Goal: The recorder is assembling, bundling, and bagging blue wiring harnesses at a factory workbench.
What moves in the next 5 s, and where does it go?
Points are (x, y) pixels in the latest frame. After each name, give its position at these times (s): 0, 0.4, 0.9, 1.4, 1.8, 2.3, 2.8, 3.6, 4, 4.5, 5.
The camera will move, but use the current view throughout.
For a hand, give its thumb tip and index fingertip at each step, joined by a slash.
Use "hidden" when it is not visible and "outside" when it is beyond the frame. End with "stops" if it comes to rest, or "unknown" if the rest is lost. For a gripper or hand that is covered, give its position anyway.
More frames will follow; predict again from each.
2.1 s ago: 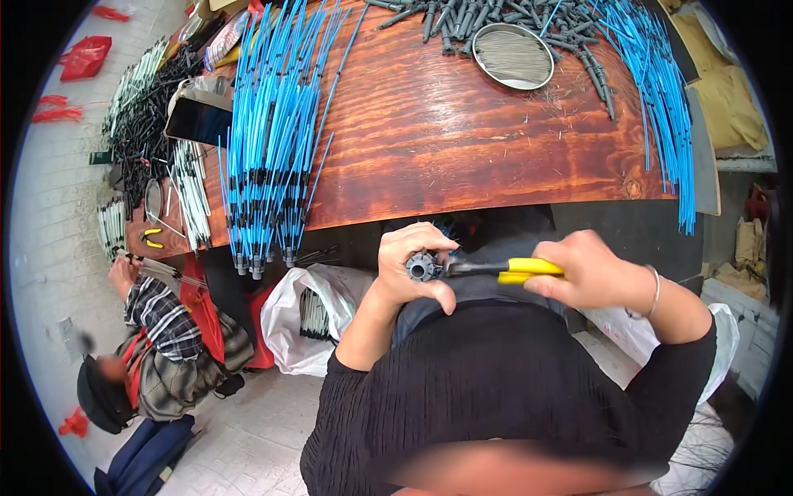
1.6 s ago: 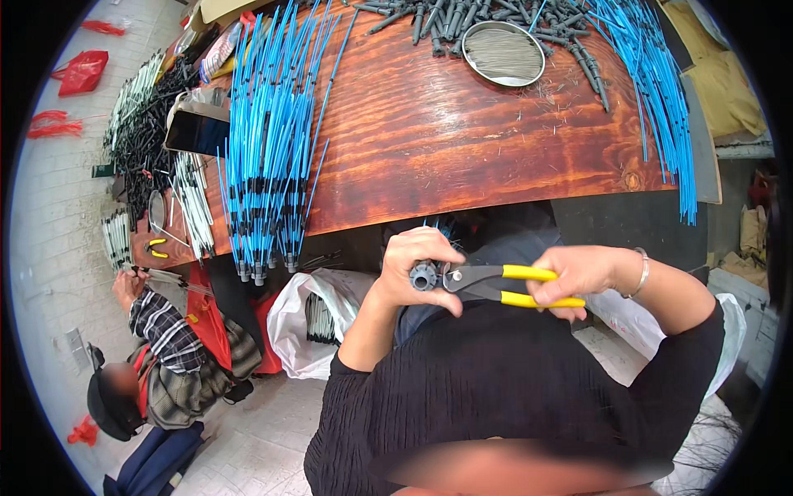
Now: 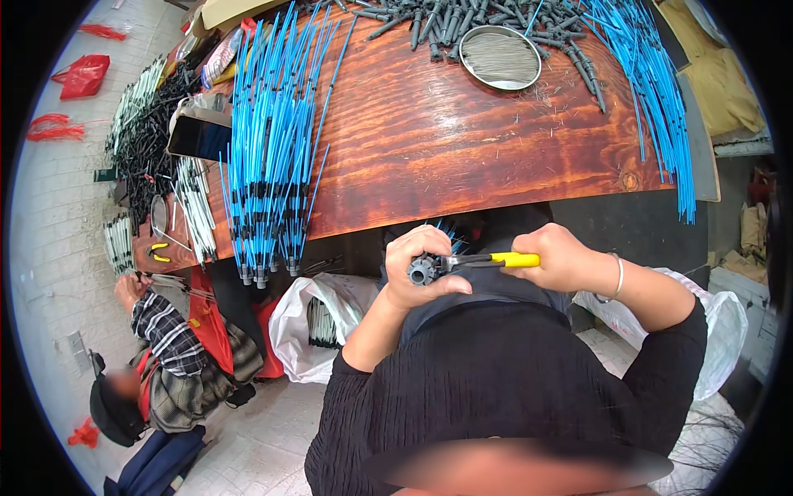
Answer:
yellow-handled cutting pliers: (496, 260) (504, 260) (579, 141) (591, 146) stops
blue rib assembly: (428, 263) (434, 262) (355, 286) (529, 247) (519, 234) (424, 255) (411, 277) (415, 275) (417, 265) (412, 260) (427, 255)
left hand: (473, 291)/(447, 255) (479, 283)/(452, 245) (218, 320)/(226, 315) (324, 231)/(343, 235) (412, 237)/(432, 236) (420, 277)/(416, 244) (408, 289)/(403, 275) (426, 298)/(405, 267) (418, 278)/(407, 257) (425, 285)/(419, 251) (435, 277)/(416, 235)
right hand: (515, 273)/(522, 257) (527, 279)/(538, 266) (589, 159)/(601, 138) (516, 263)/(507, 231) (484, 274)/(476, 255) (445, 285)/(440, 267) (427, 286)/(419, 270) (426, 279)/(426, 264) (429, 272)/(432, 254) (442, 304)/(422, 253) (429, 281)/(434, 273)

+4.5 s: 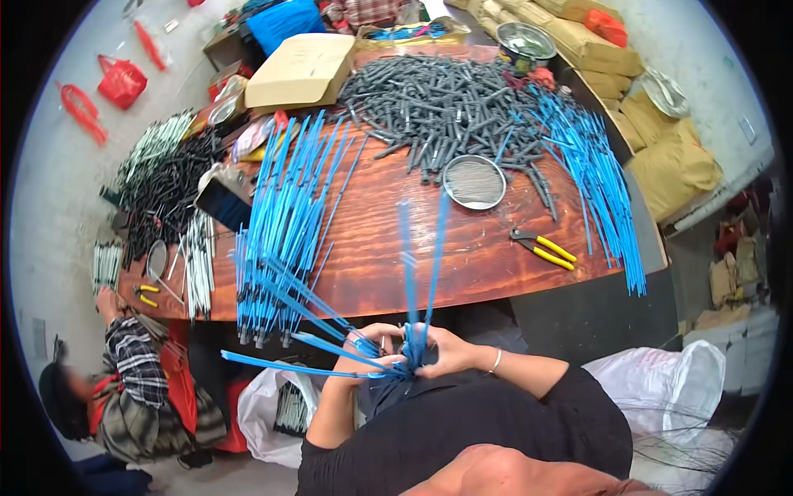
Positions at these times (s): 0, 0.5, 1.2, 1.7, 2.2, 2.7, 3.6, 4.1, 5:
blue rib assembly: (394, 341) (407, 337) (424, 329) (443, 288) (472, 268) (457, 296) (449, 352) (445, 353) (442, 348)
gray plastic slotted tube: hidden hidden hidden hidden hidden (429, 265) (435, 341) stops
left hand: (404, 361)/(401, 333) (413, 355)/(399, 320) (415, 342)/(415, 331) (439, 306)/(438, 298) (427, 150)/(416, 139) (426, 274)/(423, 257) (433, 356)/(435, 334) (436, 361)/(437, 341) (431, 364)/(434, 322)
right hand: (418, 379)/(402, 338) (407, 359)/(412, 354) (436, 344)/(431, 335) (447, 313)/(445, 304) (475, 291)/(479, 284) (465, 311)/(468, 302) (449, 356)/(451, 342) (445, 359)/(445, 346) (436, 353)/(438, 339)

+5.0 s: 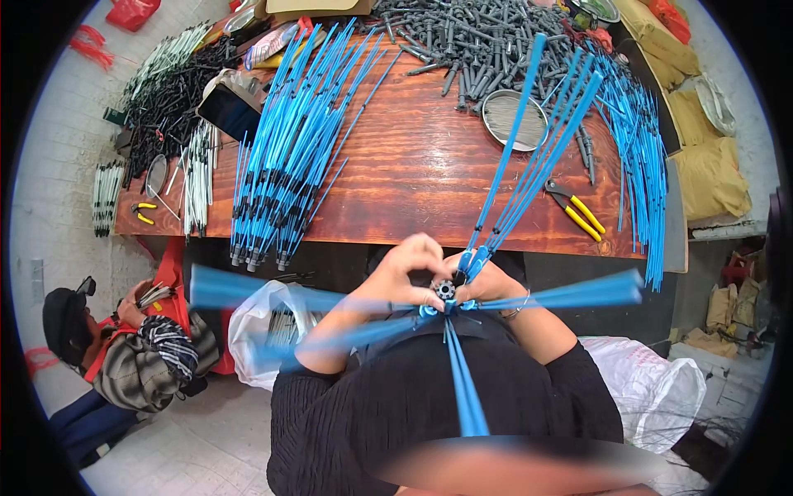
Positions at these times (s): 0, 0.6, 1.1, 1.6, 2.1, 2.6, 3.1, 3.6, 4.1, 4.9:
blue rib assembly: (452, 298) (417, 234) (395, 256) (410, 263) (419, 277) (416, 275) (426, 279) (421, 270) (424, 281) (413, 272)
gray plastic slotted tube: (445, 290) (418, 250) (397, 268) (418, 277) (416, 282) (414, 279) (421, 284) (415, 276) (415, 284) (407, 284)
left hand: (438, 314)/(449, 268) (394, 269)/(372, 243) (397, 280)/(392, 260) (420, 292)/(409, 267) (425, 293)/(415, 272) (422, 288)/(413, 269) (424, 292)/(419, 271) (419, 287)/(402, 271) (433, 288)/(422, 280) (423, 284)/(414, 282)
right hand: (445, 302)/(449, 286) (406, 271)/(416, 251) (416, 298)/(408, 268) (420, 294)/(416, 272) (434, 284)/(436, 284) (427, 285)/(428, 283) (430, 286)/(426, 281) (428, 285)/(425, 278) (434, 288)/(430, 275) (535, 206)/(539, 195)

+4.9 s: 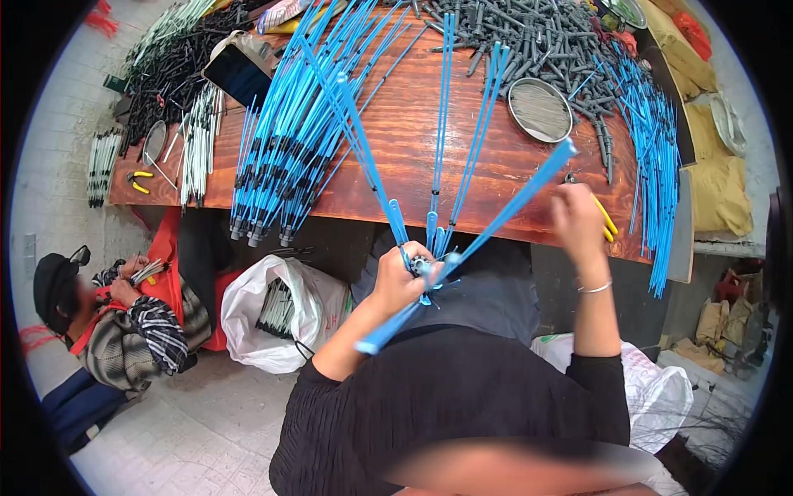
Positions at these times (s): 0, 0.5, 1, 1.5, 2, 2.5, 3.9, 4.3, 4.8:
yellow-handled cutting pliers: (597, 211) (567, 233) (476, 266) (487, 297) (489, 298) (494, 273) (511, 266) (556, 207) (563, 183)
blue rib assembly: (428, 254) (422, 255) (436, 261) (435, 268) (434, 267) (432, 256) (499, 229) (465, 181) outside
gray plastic slotted tube: (420, 267) (415, 259) (426, 268) (425, 271) (425, 271) (426, 263) (461, 263) hidden hidden
left hand: (437, 268)/(427, 265) (441, 270)/(437, 260) (459, 294)/(452, 259) (449, 305)/(447, 264) (448, 305)/(446, 269) (453, 296)/(443, 260) (479, 270)/(464, 246) (469, 250)/(451, 232) (303, 16)/(262, 29)
right hand: (557, 200)/(562, 189) (566, 245)/(565, 222) (496, 275)/(485, 248) (492, 326)/(490, 320) (492, 308)/(504, 282) (505, 287)/(515, 261) (522, 271)/(533, 259) (552, 212)/(567, 207) (571, 193)/(583, 185)

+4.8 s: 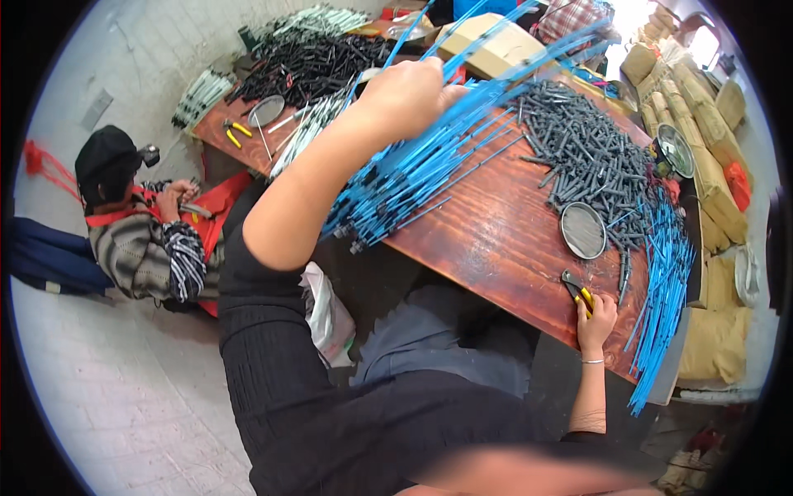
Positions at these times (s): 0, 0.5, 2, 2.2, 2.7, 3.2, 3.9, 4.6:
white plastic tying strip: hidden hidden hidden hidden hidden (607, 411) (556, 379) (429, 254)
left hand: (464, 99)/(430, 89) (400, 74)/(391, 58) (518, 231)/(518, 192) (505, 234)/(507, 199) (462, 238)/(475, 223) (524, 405)/(548, 394) (547, 361)/(573, 328) (245, 201)/(256, 190)
right hand: (584, 302)/(595, 298) (603, 317)/(607, 313) unknown

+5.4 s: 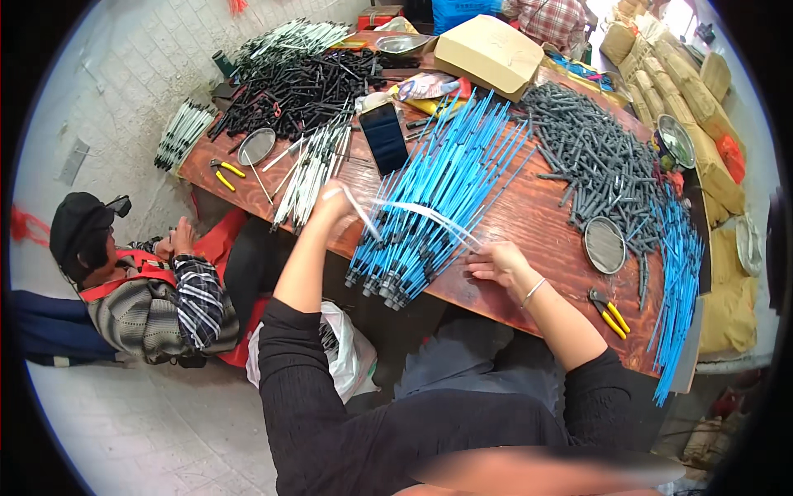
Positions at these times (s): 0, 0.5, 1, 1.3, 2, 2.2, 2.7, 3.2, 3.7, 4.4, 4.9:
white plastic tying strip: (409, 208) (422, 295) (422, 356) (469, 326) (485, 268) (490, 290) (485, 388) (496, 380) (498, 383) (499, 405) (494, 401)
large bundle of blue rib assemblies: (434, 198) (454, 253) (464, 278) (523, 179) (610, 192) (647, 285) (577, 445) (580, 443) (578, 442) (566, 437) (542, 423)
left hand: (357, 193)/(356, 199) (400, 285)/(401, 288) (411, 314)/(421, 315) (460, 244)/(470, 236) (505, 209)/(511, 214) (513, 251)/(514, 258) (497, 373)/(497, 372) (515, 379)/(519, 376) (507, 391)/(505, 389) (501, 412)/(503, 409) (504, 405)/(505, 400)
right hand: (478, 247)/(474, 251) (454, 303)/(442, 308) (447, 312)/(437, 312) (514, 240)/(505, 238) (528, 211)/(515, 200) (532, 254)/(517, 243) (505, 368)/(496, 333) (512, 363)/(507, 328) (502, 374)/(496, 351) (569, 485)/(566, 486) (508, 392)/(511, 389)

